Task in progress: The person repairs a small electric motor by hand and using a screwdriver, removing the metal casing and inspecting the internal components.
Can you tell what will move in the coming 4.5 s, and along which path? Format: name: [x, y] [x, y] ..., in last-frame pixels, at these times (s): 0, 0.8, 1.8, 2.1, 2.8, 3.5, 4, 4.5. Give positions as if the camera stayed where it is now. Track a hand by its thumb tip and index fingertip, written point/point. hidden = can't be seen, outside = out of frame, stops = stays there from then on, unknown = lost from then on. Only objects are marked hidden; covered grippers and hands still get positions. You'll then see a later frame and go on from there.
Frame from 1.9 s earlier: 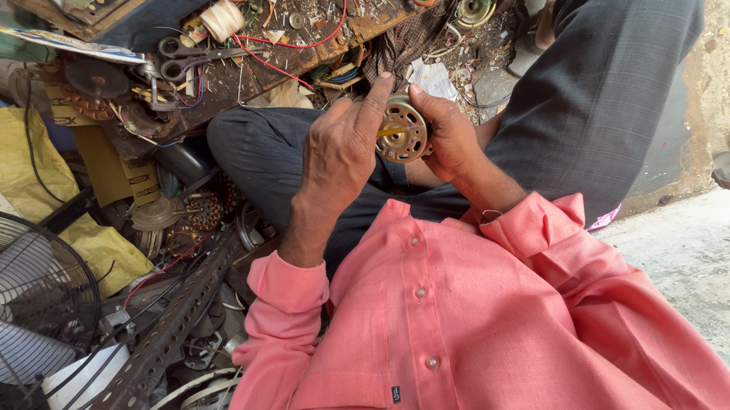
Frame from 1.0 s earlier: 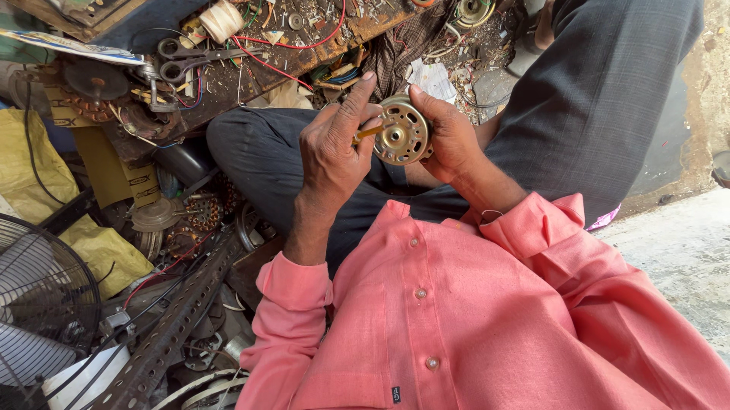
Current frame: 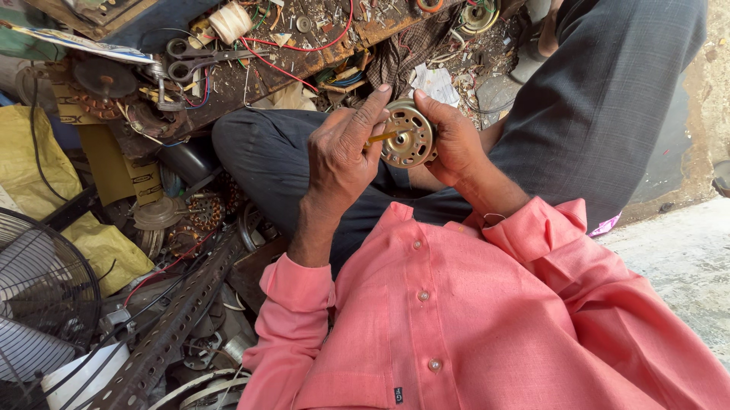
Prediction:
small yellow screwdriver: [381, 138] [369, 133] [365, 137] [370, 138] [368, 144] [373, 138] [368, 127] [368, 129]
left hand: [386, 122]/[385, 85] [378, 123]/[374, 81] [382, 129]/[373, 89] [383, 129]/[373, 93] [381, 135]/[372, 99] [379, 130]/[373, 105] [375, 124]/[367, 123] [376, 122]/[366, 115]

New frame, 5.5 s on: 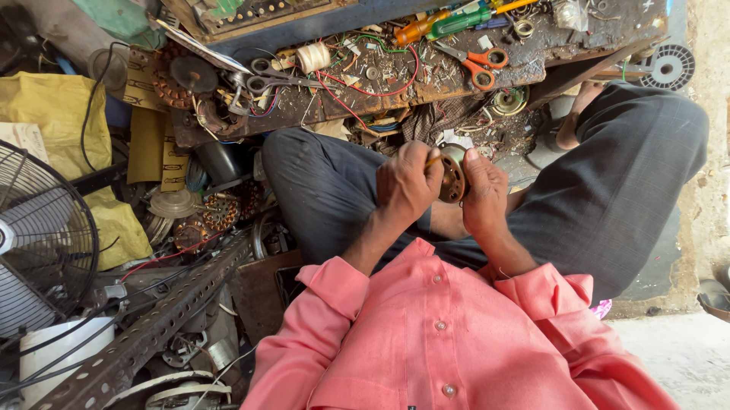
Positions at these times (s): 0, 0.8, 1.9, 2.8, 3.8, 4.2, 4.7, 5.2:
small yellow screwdriver: [431, 163] [375, 158] [438, 182] [422, 178] stops
left hand: [437, 154]/[426, 160] [402, 153]/[405, 145] [428, 171]/[448, 151] [439, 165]/[445, 150] [435, 170]/[445, 157] [437, 168]/[448, 154] [440, 166]/[454, 142] [442, 166]/[449, 134]
right hand: [474, 152]/[450, 159] [489, 150]/[450, 156] [460, 167]/[445, 156] stops

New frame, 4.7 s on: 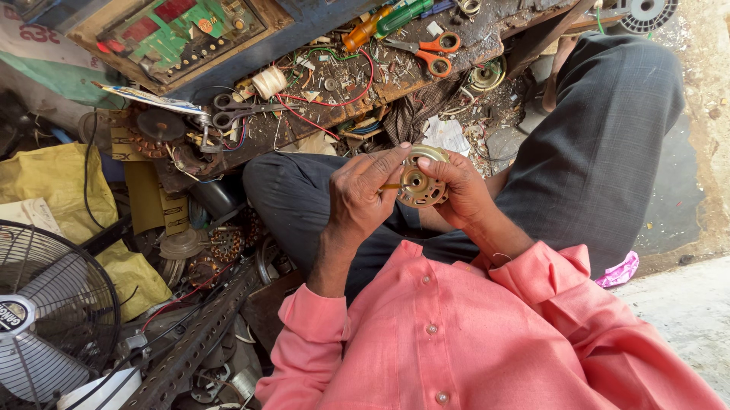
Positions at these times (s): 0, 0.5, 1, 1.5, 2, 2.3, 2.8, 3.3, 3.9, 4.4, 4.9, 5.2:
small round metal motor: [422, 177] [423, 177] [421, 178] [419, 179] [431, 167] [433, 160] [430, 159] [427, 157] [426, 155] [444, 145] [429, 171] [425, 173]
small yellow screwdriver: [390, 187] [387, 184] [382, 186] [378, 182] [391, 167] [399, 162] [390, 168] [377, 166] [380, 161] [385, 172] [363, 204] [365, 203]
left hand: [402, 166]/[406, 141] [403, 166]/[398, 134] [404, 169]/[390, 132] [400, 168]/[387, 133] [413, 153]/[404, 116] [412, 152]/[407, 117] [414, 150]/[406, 116] [402, 154]/[385, 119] [399, 152]/[391, 150] [384, 192]/[384, 167] [374, 202]/[362, 195] [370, 197]/[364, 200]
right hand: [425, 161]/[413, 155] [426, 162]/[412, 156] [426, 163]/[411, 157] [419, 164]/[402, 155] [432, 148]/[415, 141] [432, 146]/[419, 139] [427, 148]/[421, 144] [416, 151]/[415, 146] [409, 166]/[415, 152] [430, 156]/[430, 142] [422, 175]/[419, 163] [418, 179]/[415, 163]

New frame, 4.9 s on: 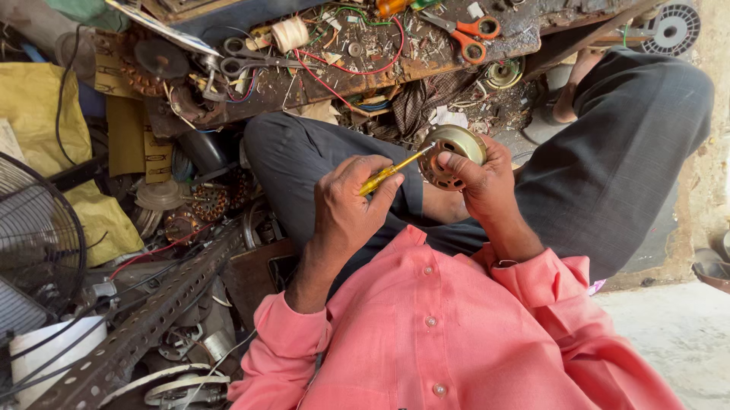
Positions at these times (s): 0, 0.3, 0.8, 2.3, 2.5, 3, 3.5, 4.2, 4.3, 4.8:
small round metal motor: [453, 157] [448, 158] [450, 155] [447, 157] [445, 150] [458, 138] [458, 141] [453, 147] [448, 151] [457, 152]
small yellow screwdriver: [386, 175] [386, 176] [398, 168] [391, 164] [384, 162] [427, 140] [421, 148] [406, 157] [398, 158] [341, 76]
left hand: [398, 175]/[386, 167] [393, 170]/[385, 172] [395, 171]/[391, 167] [385, 154]/[379, 126] [392, 172]/[380, 131] [415, 172]/[413, 143] [409, 159]/[410, 130] [405, 176]/[412, 126] [400, 172]/[396, 128] [348, 85]/[339, 76]
right hand: [444, 159]/[443, 147] [440, 163]/[440, 146] [437, 161]/[440, 146] [434, 162]/[436, 143] [433, 160]/[435, 141] [442, 147]/[445, 130] [445, 144]/[447, 126] [437, 150]/[446, 133] [438, 156]/[442, 141] [456, 147]/[456, 130]

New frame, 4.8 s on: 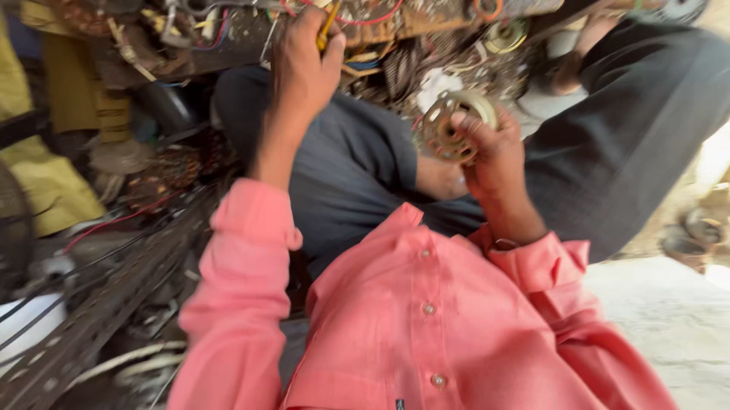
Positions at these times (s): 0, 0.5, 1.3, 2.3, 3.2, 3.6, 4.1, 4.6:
small round metal motor: [459, 126] [467, 126] [434, 125] [432, 96] [434, 104] [436, 102] [435, 107] [431, 106]
small yellow screwdriver: [327, 25] outside [375, 91] [322, 101] outside outside outside outside
left hand: [335, 37]/[325, 25] outside [396, 103]/[392, 98] [356, 110]/[356, 103] outside outside outside outside
right hand: [459, 121]/[459, 101] [482, 111]/[467, 102] [476, 95]/[437, 98] [451, 126]/[442, 100] [458, 126]/[445, 97] [458, 121]/[448, 97] [455, 122]/[446, 101] [437, 122]/[435, 108]

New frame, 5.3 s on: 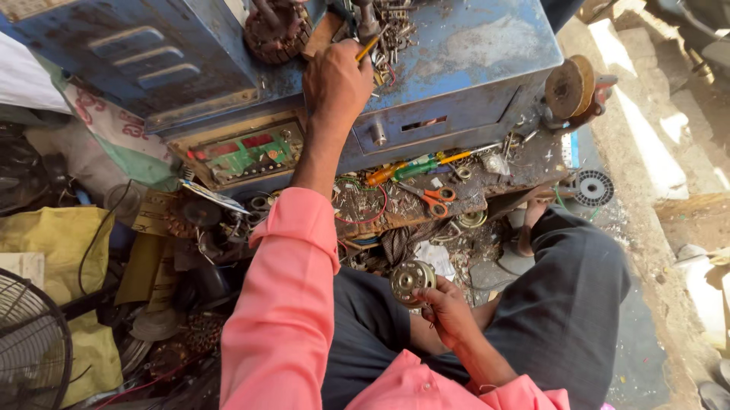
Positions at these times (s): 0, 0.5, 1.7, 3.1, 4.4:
small round metal motor: [413, 284] [409, 264] [401, 269] [404, 265] [401, 274]
small yellow screwdriver: [367, 48] [345, 202] [403, 295] [404, 297] [386, 293]
left hand: [365, 59]/[359, 63] [366, 198]/[370, 197] [404, 285]/[403, 276] [413, 282]/[408, 272] [407, 284]/[408, 276]

